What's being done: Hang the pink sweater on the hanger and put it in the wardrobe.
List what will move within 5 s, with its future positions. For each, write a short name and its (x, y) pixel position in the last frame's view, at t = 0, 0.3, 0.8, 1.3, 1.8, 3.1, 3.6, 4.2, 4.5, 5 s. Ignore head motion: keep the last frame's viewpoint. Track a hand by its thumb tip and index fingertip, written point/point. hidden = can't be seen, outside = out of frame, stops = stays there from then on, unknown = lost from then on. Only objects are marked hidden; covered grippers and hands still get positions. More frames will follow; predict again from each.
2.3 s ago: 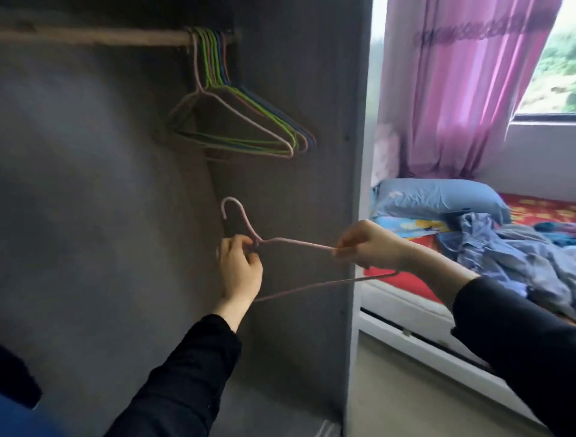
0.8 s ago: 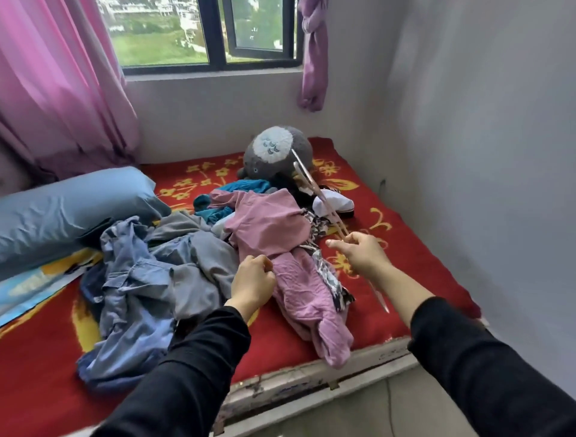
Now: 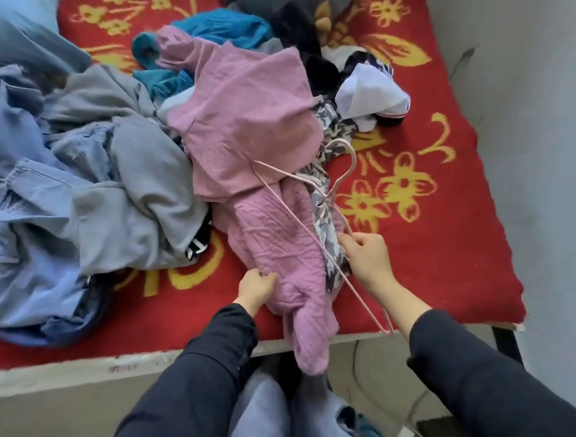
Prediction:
pink hanger: (322, 221) (331, 207) outside hidden outside hidden hidden hidden hidden hidden
pink knit sweater: (284, 261) (291, 262) (283, 99) (330, 69) (306, 13) hidden hidden hidden hidden hidden
left hand: (273, 275)/(270, 281) (281, 222)/(285, 227) unknown
right hand: (339, 236)/(356, 253) (324, 230)/(334, 234) outside outside unknown

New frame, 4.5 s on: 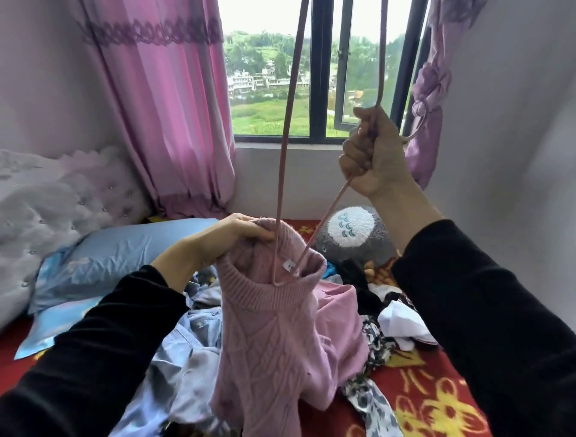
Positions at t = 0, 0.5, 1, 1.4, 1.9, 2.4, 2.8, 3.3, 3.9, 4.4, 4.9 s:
pink hanger: (347, 131) (299, 212) (334, 191) (377, 208) (345, 186) (308, 155) (214, 189) hidden hidden hidden hidden
pink knit sweater: (270, 338) (269, 325) (294, 290) (309, 296) (330, 321) (307, 309) (258, 348) outside hidden hidden hidden
left hand: (270, 244)/(282, 240) (244, 217)/(253, 212) (210, 200)/(214, 193) (217, 202)/(223, 194) (251, 183)/(260, 184) (247, 202)/(251, 205) (143, 231)/(153, 226) unknown
right hand: (349, 114)/(366, 130) (311, 213)/(313, 230) (354, 188)/(356, 201) (348, 217)/(366, 229) (329, 189)/(339, 198) (275, 174)/(314, 183) (206, 202)/(244, 215) unknown

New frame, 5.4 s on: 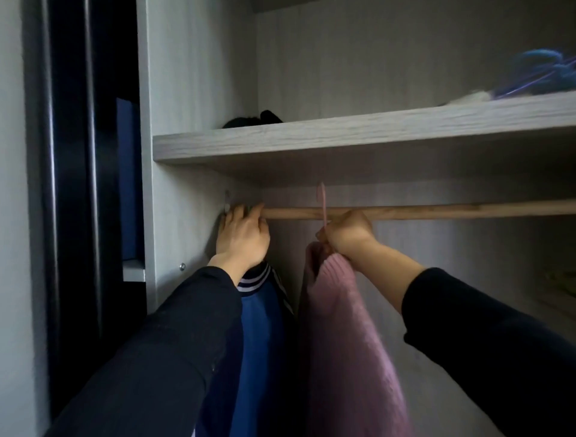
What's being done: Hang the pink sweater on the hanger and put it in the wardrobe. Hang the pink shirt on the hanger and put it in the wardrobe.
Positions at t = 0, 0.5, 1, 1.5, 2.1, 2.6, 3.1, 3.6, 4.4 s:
pink hanger: (325, 230) (293, 247) (291, 263) (291, 263) hidden hidden hidden hidden hidden
pink knit sweater: (347, 351) (307, 365) (344, 308) (344, 308) (344, 308) (344, 308) hidden hidden hidden
left hand: (260, 217)/(258, 198) (254, 216)/(260, 198) (282, 212)/(271, 194) (475, 227)/(474, 196) (479, 236)/(477, 200) (490, 251)/(482, 206) outside unknown
right hand: (318, 228)/(326, 229) (291, 251)/(292, 260) (332, 253)/(332, 264) outside outside outside unknown

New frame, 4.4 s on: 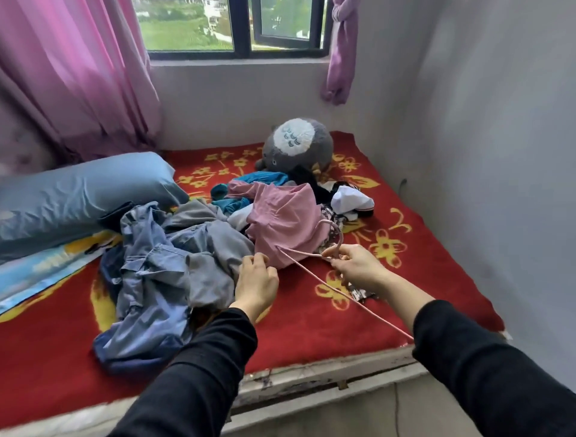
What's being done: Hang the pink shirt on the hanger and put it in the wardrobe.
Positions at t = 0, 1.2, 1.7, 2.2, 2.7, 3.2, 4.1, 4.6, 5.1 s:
pink hanger: (337, 275) (308, 215) (317, 227) (340, 216) (362, 85) (368, 15) (337, 121) (327, 150) (300, 157)
pink button-up shirt: (284, 219) (286, 221) (286, 223) (293, 211) (300, 167) (289, 124) (280, 204) (283, 216) (284, 216)
left hand: (268, 267)/(265, 259) (271, 218)/(269, 220) (297, 237)/(304, 235) (302, 194)/(303, 198) (297, 38)/(294, 44) outside (251, 103)/(251, 109) (248, 103)/(244, 115) (253, 106)/(253, 115)
right hand: (333, 259)/(322, 257) (301, 213)/(307, 222) (310, 222)/(306, 223) (322, 198)/(322, 199) (341, 79)/(345, 80) (360, 20)/(363, 28) (339, 94)/(336, 96) (323, 130)/(323, 135) (289, 138)/(292, 144)

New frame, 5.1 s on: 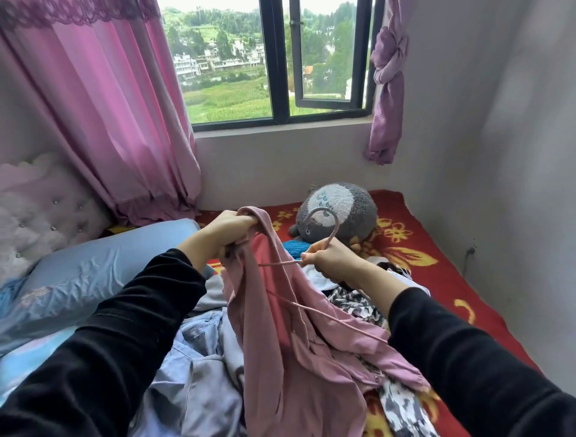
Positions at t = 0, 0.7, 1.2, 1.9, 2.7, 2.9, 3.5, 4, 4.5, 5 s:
pink hanger: (315, 284) (308, 288) (302, 287) (266, 261) (262, 212) (266, 208) (285, 188) (265, 179) (273, 136) (297, 91)
pink button-up shirt: (297, 347) (295, 362) (296, 372) (274, 335) (267, 305) (269, 300) (283, 312) (277, 295) (276, 268) (299, 240)
left hand: (257, 218)/(256, 230) (271, 267)/(266, 264) (269, 264)/(276, 263) (233, 248)/(236, 233) (206, 185)/(210, 186) (213, 182)/(215, 182) (268, 209)/(263, 206) (248, 187)/(243, 186) (245, 143)/(231, 148) (240, 71)/(265, 94)
right hand: (302, 258)/(304, 269) (302, 265)/(293, 254) (289, 311)/(299, 302) (325, 255)/(334, 243) (375, 194)/(369, 191) (338, 202)/(344, 202) (308, 236)/(307, 230) (337, 251)/(335, 253) (316, 156)/(320, 144) (330, 103)/(343, 117)

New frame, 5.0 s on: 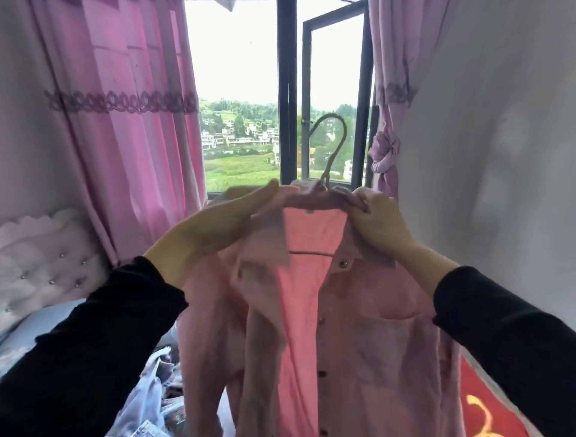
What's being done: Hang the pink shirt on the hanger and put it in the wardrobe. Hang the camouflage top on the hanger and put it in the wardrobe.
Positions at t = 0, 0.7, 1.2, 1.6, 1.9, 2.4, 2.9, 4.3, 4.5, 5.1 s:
pink hanger: (320, 194) (298, 155) (262, 154) (154, 155) hidden hidden hidden hidden hidden hidden
pink button-up shirt: (315, 320) (302, 291) (272, 313) (205, 426) hidden hidden hidden hidden hidden hidden
left hand: (282, 183)/(296, 197) (218, 174)/(216, 191) (172, 197)/(142, 225) outside unknown
right hand: (343, 201)/(354, 213) (353, 182)/(342, 180) (311, 178)/(319, 182) (248, 184)/(262, 188) outside unknown

